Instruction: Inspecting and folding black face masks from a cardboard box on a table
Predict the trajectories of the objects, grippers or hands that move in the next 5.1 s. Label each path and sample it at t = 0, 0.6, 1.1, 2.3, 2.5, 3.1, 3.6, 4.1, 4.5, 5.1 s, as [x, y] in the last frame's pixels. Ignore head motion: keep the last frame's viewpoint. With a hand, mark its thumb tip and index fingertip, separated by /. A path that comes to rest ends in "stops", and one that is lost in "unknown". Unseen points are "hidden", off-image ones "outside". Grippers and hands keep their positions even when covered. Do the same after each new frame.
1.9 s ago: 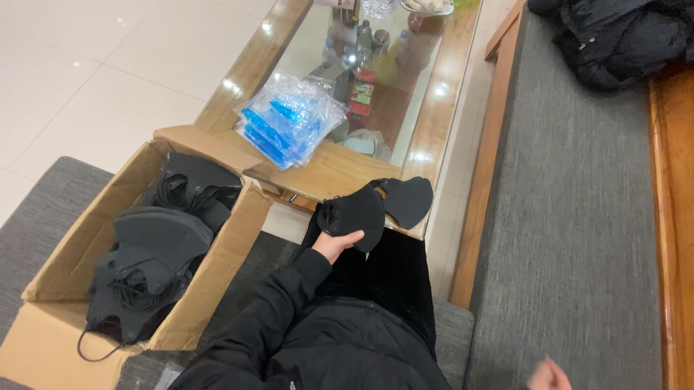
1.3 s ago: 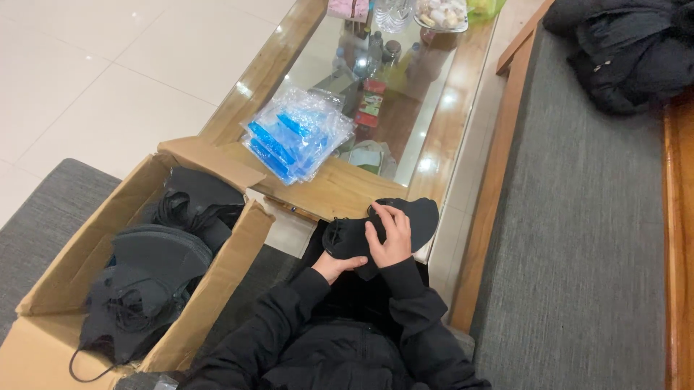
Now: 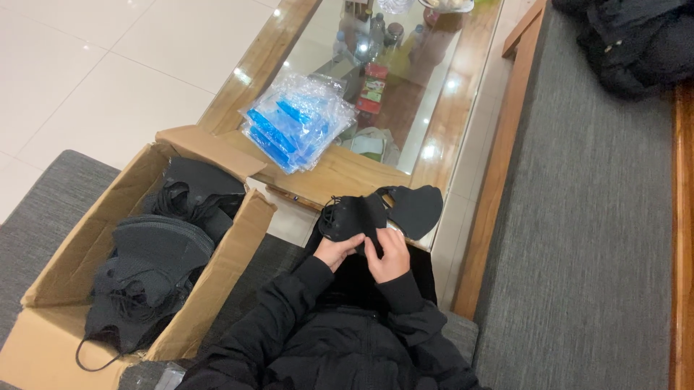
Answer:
stack of black face masks: [345, 220] [345, 215] [355, 225] [355, 239] [349, 231] [346, 223] [343, 219] [346, 216] [349, 218] [355, 226]
black face mask: [364, 217] [415, 207] [416, 208] [415, 209] [415, 209] [415, 209] [415, 209] hidden hidden hidden
black face mask: hidden hidden hidden hidden [361, 226] [361, 220] [388, 210] [413, 206] [414, 208] [409, 204]
left hand: [368, 238]/[359, 219] [355, 229]/[348, 210] [364, 239]/[352, 215] [374, 250]/[367, 230] [369, 241]/[361, 221] [367, 242]/[357, 218] [360, 237]/[354, 221] [356, 233]/[351, 216] [357, 236]/[351, 215] [366, 240]/[353, 217]
right hand: [368, 238]/[371, 235] [423, 224]/[437, 215] [419, 224]/[442, 214] [380, 226]/[380, 222] [376, 234]/[378, 228] [379, 240]/[378, 232] [405, 226]/[407, 223] [420, 223]/[431, 219] [424, 223]/[445, 219] [418, 219]/[436, 209]

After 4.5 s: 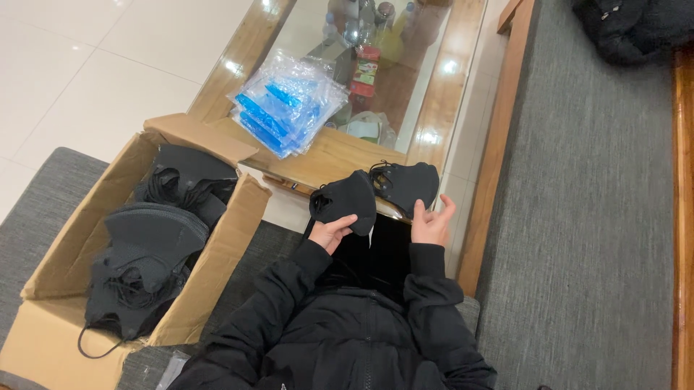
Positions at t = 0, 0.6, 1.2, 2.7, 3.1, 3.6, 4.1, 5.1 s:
stack of black face masks: [345, 202] [352, 209] [356, 218] [341, 206] [341, 200] [344, 203] [353, 208] [362, 218]
black face mask: hidden hidden hidden [372, 190] [405, 181] [403, 182] [405, 180] [406, 173]
left hand: [354, 218]/[347, 198] [364, 222]/[350, 201] [369, 227]/[361, 207] [358, 215]/[350, 203] [351, 217]/[345, 202] [356, 217]/[340, 199] [363, 218]/[347, 203] [372, 234]/[363, 219]
right hand: [421, 202]/[441, 198] [415, 199]/[432, 188] [379, 209]/[397, 184] [390, 207]/[394, 202] [411, 201]/[417, 197] [411, 203]/[426, 191] [411, 203]/[422, 192] [379, 204]/[386, 183]

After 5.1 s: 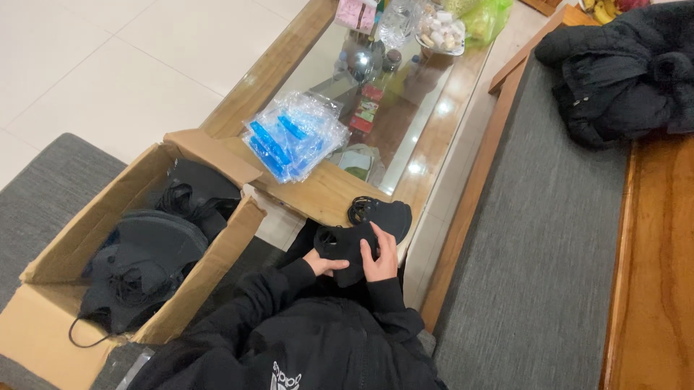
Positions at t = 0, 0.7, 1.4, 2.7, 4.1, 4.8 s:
stack of black face masks: [345, 249] [334, 227] [315, 228] [346, 232] [332, 231] [325, 215]
black face mask: hidden [352, 223] [386, 221] [394, 214] [394, 214] hidden
black face mask: hidden hidden hidden hidden [353, 227] [383, 222]
left hand: [352, 265]/[346, 248] [351, 242]/[341, 228] [327, 236]/[316, 231] [362, 245]/[349, 233] [349, 240]/[344, 231] [343, 225]/[312, 221]
right hand: [363, 240]/[371, 223] [356, 246]/[358, 242] [390, 240]/[398, 240] [369, 236]/[385, 218] [366, 239]/[365, 232] [388, 238]/[398, 234]

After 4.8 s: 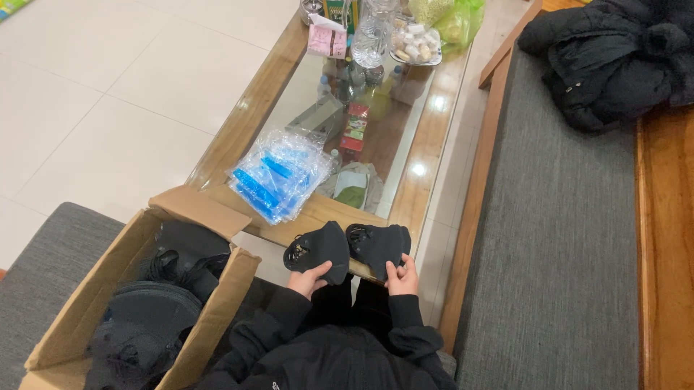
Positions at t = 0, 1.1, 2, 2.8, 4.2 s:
stack of black face masks: [319, 251] [329, 254] [347, 271] [327, 265] [320, 253]
black face mask: hidden hidden hidden [346, 262] [378, 247]
left hand: [337, 261]/[308, 257] [344, 266]/[321, 259] [358, 284]/[347, 268] [352, 269]/[343, 263] [335, 266]/[314, 261]
right hand: [389, 263]/[399, 257] [392, 262]/[410, 250] [367, 267]/[379, 245] [355, 272]/[358, 262] [390, 263]/[401, 252]

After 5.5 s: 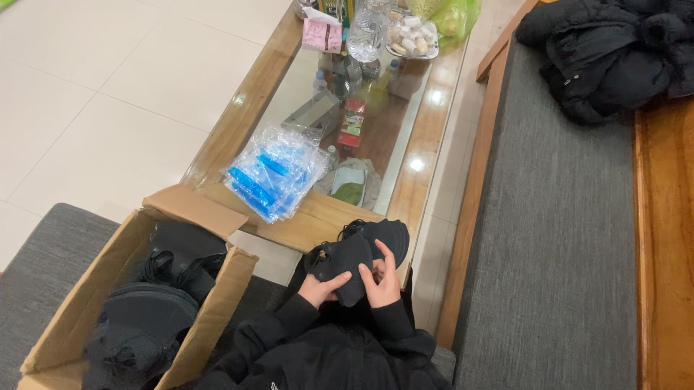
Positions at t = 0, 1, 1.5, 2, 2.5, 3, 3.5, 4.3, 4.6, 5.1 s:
stack of black face masks: [340, 265] [341, 277] [322, 262] [327, 261] [300, 250] [316, 256] [320, 260] [341, 264] [339, 268] [345, 278]
black face mask: hidden hidden [341, 258] [346, 253] [377, 245] [379, 244] [380, 241] [386, 237] stops
left hand: [356, 275]/[343, 264] [356, 284]/[350, 275] [342, 268]/[331, 266] [348, 275]/[336, 269] [318, 257]/[299, 264] [330, 269]/[316, 268] [334, 273]/[319, 271] [355, 273]/[341, 263] [351, 277]/[339, 268] [353, 286]/[347, 276]
right hand: [363, 266]/[379, 242] [366, 260]/[366, 257] [351, 272]/[351, 266] [365, 267]/[361, 262] [391, 261]/[392, 259] [392, 260]/[400, 259] [383, 258]/[391, 249] [360, 266]/[372, 244] [363, 267]/[373, 244] [370, 258]/[372, 250]

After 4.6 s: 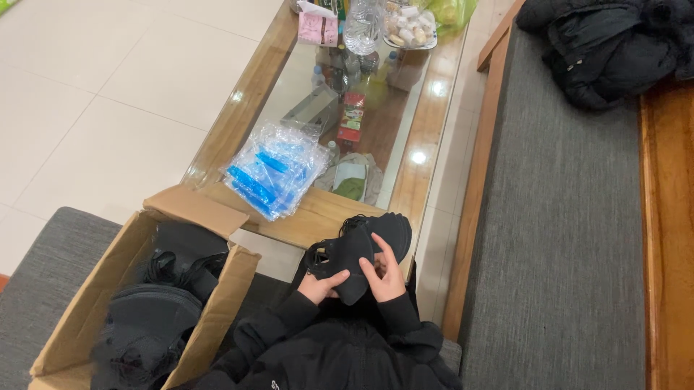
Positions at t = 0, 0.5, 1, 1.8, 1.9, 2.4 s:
stack of black face masks: [342, 263] [347, 274] [337, 267] [322, 251] [313, 246] [317, 250]
black face mask: hidden hidden [352, 257] [360, 243] [374, 236] [381, 238]
left hand: [354, 272]/[342, 263] [356, 281]/[350, 271] [353, 270]/[345, 260] [337, 261]/[322, 252] [327, 257]/[313, 252] [330, 262]/[315, 256]
right hand: [365, 261]/[375, 238] [372, 252]/[374, 245] [364, 259]/[367, 252] [375, 258]/[378, 253] [385, 254]/[386, 250] [394, 255]/[398, 252]

